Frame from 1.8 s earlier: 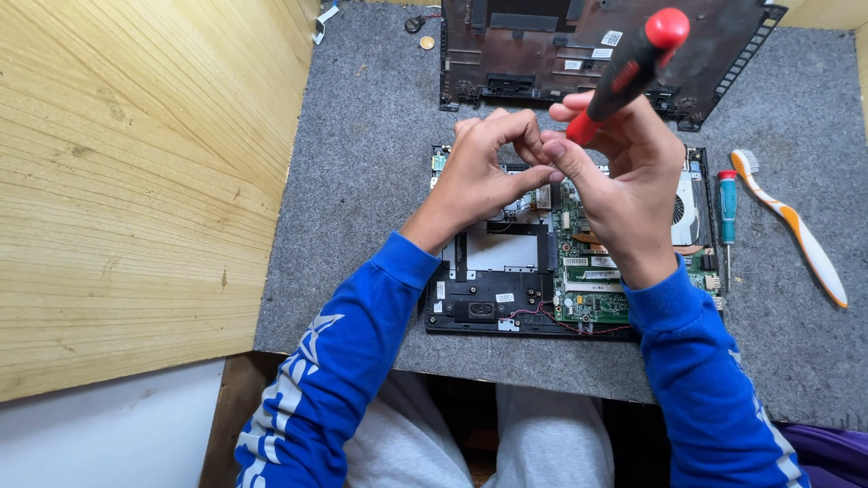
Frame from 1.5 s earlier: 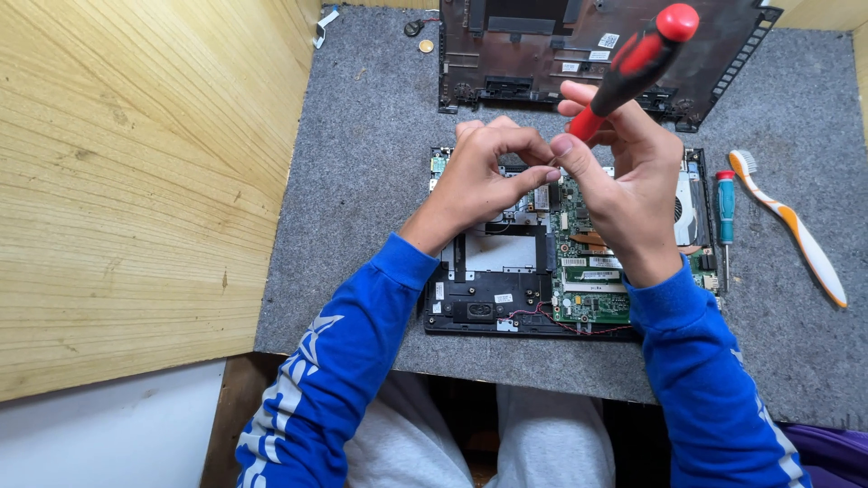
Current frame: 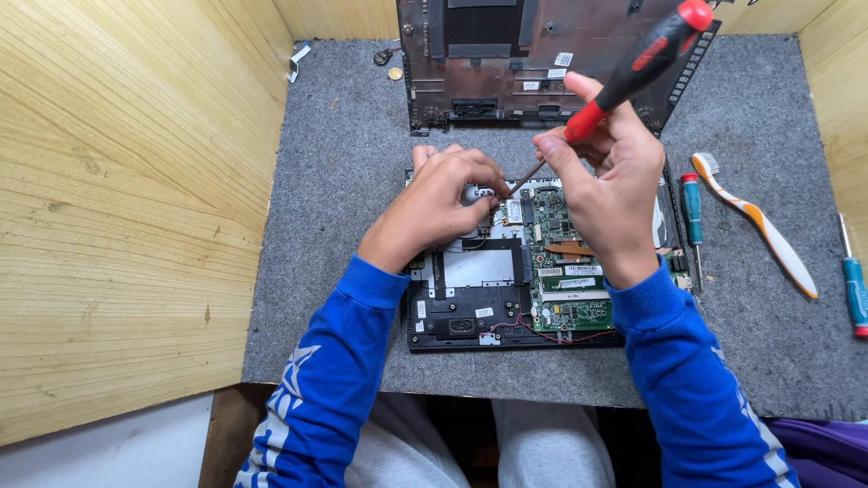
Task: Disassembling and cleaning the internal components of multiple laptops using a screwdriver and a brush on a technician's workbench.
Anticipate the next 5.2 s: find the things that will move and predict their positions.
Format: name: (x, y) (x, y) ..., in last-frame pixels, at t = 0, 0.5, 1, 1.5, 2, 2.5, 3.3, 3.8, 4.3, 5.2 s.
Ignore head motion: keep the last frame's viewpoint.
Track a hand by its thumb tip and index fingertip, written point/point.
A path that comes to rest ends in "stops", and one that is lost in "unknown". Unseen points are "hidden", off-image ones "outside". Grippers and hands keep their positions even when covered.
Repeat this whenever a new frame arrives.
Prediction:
red and black screwdriver: (604, 104) (579, 112) (546, 130) (554, 132) (558, 128) (533, 117) (629, 91) (568, 120) (542, 154) (624, 93)
small wireless card with white label: (514, 211) (514, 211) (514, 211) (514, 211) (514, 211) (514, 211) (514, 211) (514, 211) (516, 212) (514, 185)
left hand: (494, 203)/(505, 201) (492, 201)/(505, 203) (501, 195)/(518, 186) (511, 194)/(524, 187) (513, 191)/(522, 187) (522, 191)/(523, 160) (475, 177)/(468, 178) (427, 208)/(418, 193) (511, 223)/(497, 220) (496, 200)/(491, 198)
right hand: (540, 138)/(568, 79) (525, 146)/(545, 96) (504, 167)/(510, 119) (512, 162)/(521, 115) (516, 156)/(524, 112) (510, 165)/(526, 99) (577, 124)/(598, 86) (611, 136)/(591, 106) (567, 175)/(553, 163) (644, 113)/(640, 106)

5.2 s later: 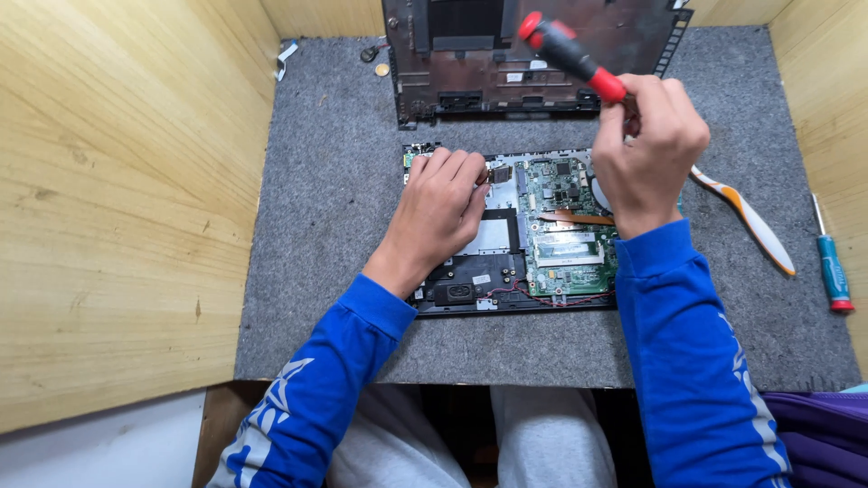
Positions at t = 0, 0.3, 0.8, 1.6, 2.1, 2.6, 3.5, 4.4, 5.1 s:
red and black screwdriver: (599, 79) (728, 87) (632, 85) (649, 99) (628, 105) (669, 102) (580, 70) (588, 35) (568, 35)
small wireless card with white label: (499, 174) (504, 155) (495, 150) (490, 150) (487, 148) (490, 145) (496, 153) stops
left hand: (482, 188)/(477, 186) (487, 170)/(483, 167) (480, 171)/(476, 168) (463, 164)/(484, 159) (471, 169)/(485, 162) (490, 175)/(497, 167) (486, 139)/(500, 132) (639, 9)/outside outside
right hand: (619, 97)/(615, 91) (677, 72)/(637, 80) (571, 96)/(542, 131) (597, 118)/(564, 167) (578, 127)/(560, 173) (604, 115)/(573, 156) (534, 94)/(524, 132) (554, 118)/(562, 133) (528, 78)/(549, 67)

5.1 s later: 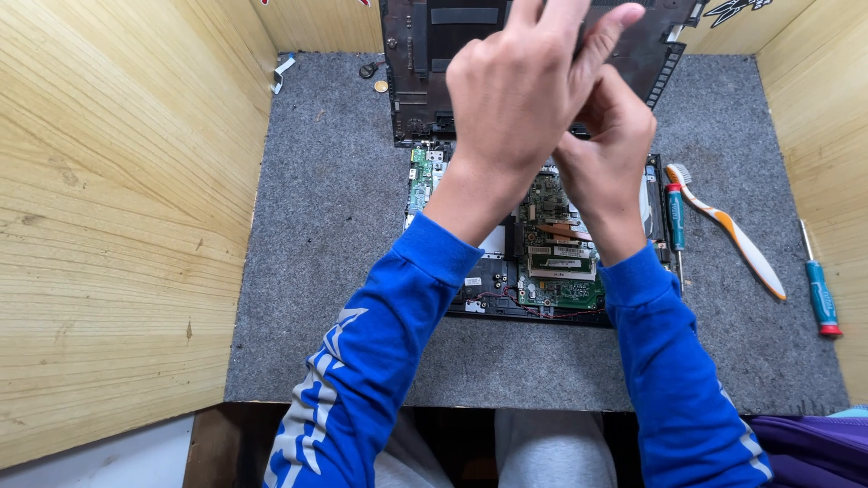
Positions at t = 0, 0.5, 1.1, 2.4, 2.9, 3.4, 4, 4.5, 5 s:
red and black screwdriver: (569, 65) (554, 65) (567, 44) (626, 54) (562, 52) (594, 40) (554, 43) (562, 46) (571, 61)
left hand: (636, 19)/outside (594, 27)/(602, 23) (608, 28)/(605, 18) (632, 48)/(605, 42) (610, 20)/(573, 12) (640, 28)/(614, 20) (603, 12)/(581, 16) (602, 35)/(581, 40) (616, 67)/(594, 30)
right hand: (529, 104)/(550, 94) (545, 96)/(539, 90) (544, 104)/(531, 83) (571, 96)/(595, 120) (531, 108)/(522, 84) (562, 90)/(568, 50) (542, 109)/(531, 97) (550, 102)/(541, 89) (535, 116)/(552, 71)

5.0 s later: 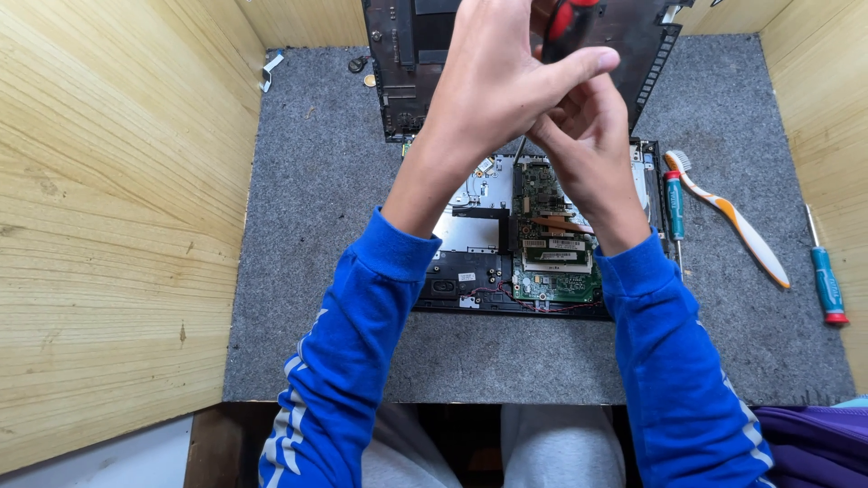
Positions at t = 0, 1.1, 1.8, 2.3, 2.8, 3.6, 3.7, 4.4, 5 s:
red and black screwdriver: (557, 47) (569, 40) (648, 41) (723, 70) (706, 100) (746, 86) (751, 82) (716, 77) (700, 80)
left hand: (604, 53)/(580, 15) (586, 44)/outside (508, 141)/(518, 131) (371, 147)/(375, 144) (297, 219)/(300, 186) (335, 220)/(341, 223) (332, 223)/(338, 225) (283, 251)/(287, 239) (533, 150)/(545, 147)
right hand: (522, 107)/(539, 59) (530, 98)/(540, 49) (623, 48)/(638, 26) (736, 59)/(749, 35) (720, 89)/(716, 78) (730, 83)/(754, 63) (732, 84)/(756, 62) (670, 86)/(707, 71) (652, 93)/(690, 74)

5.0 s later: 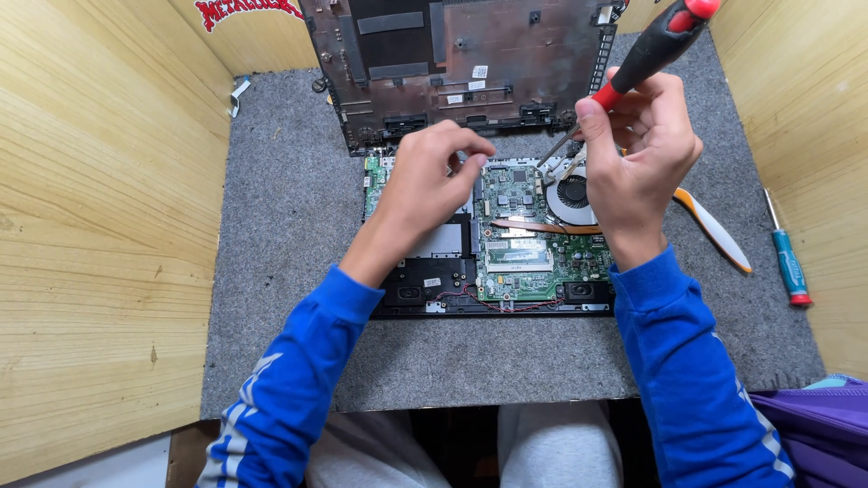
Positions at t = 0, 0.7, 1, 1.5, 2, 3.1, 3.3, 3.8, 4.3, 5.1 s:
red and black screwdriver: (623, 83) (614, 87) (603, 90) (589, 99) (569, 85) (576, 69) (577, 74) (583, 72) (588, 81) (619, 76)
left hand: (481, 157)/(493, 153) (521, 160)/(531, 146) (521, 163)/(525, 154) (519, 167)/(514, 169) (544, 152)/(554, 147) (549, 153)/(549, 149) (552, 157)/(554, 147) (552, 154)/(552, 152) (558, 159)/(537, 155) (545, 143)/(560, 133)
right hand: (581, 98)/(613, 78) (578, 96)/(606, 78) (568, 98)/(592, 83) (560, 113)/(570, 95) (553, 107)/(549, 83) (560, 88)/(566, 71) (558, 89)/(552, 68) (552, 97)/(559, 65) (543, 104)/(556, 64) (571, 91)/(589, 58)

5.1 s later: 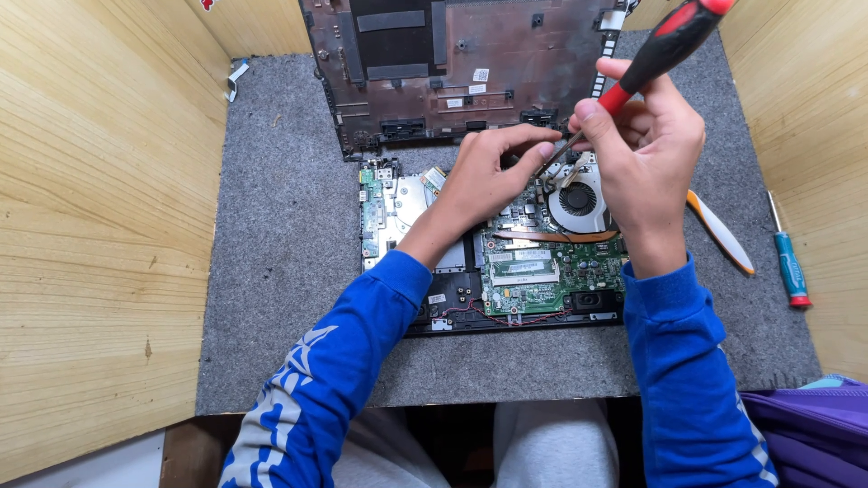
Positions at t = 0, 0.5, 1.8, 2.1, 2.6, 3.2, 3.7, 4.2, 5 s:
red and black screwdriver: (631, 84) (685, 73) (675, 89) (662, 94) (676, 90) (655, 90) (613, 120) (555, 156) (522, 169)
left hand: (550, 150)/(564, 138) (543, 163)/(552, 170) (372, 191)/(381, 169) (282, 231)/(274, 215) (269, 241)/(269, 222) (268, 233)/(267, 234) (274, 226)/(268, 210) (490, 227)/(504, 225) (499, 229)/(512, 219)
right hand: (580, 99)/(600, 64) (640, 76)/(655, 54) (671, 78)/(677, 52) (645, 86)/(657, 61) (645, 89)/(656, 66) (611, 93)/(627, 73) (562, 132)/(580, 108) (509, 179)/(518, 146) (488, 202)/(484, 159)

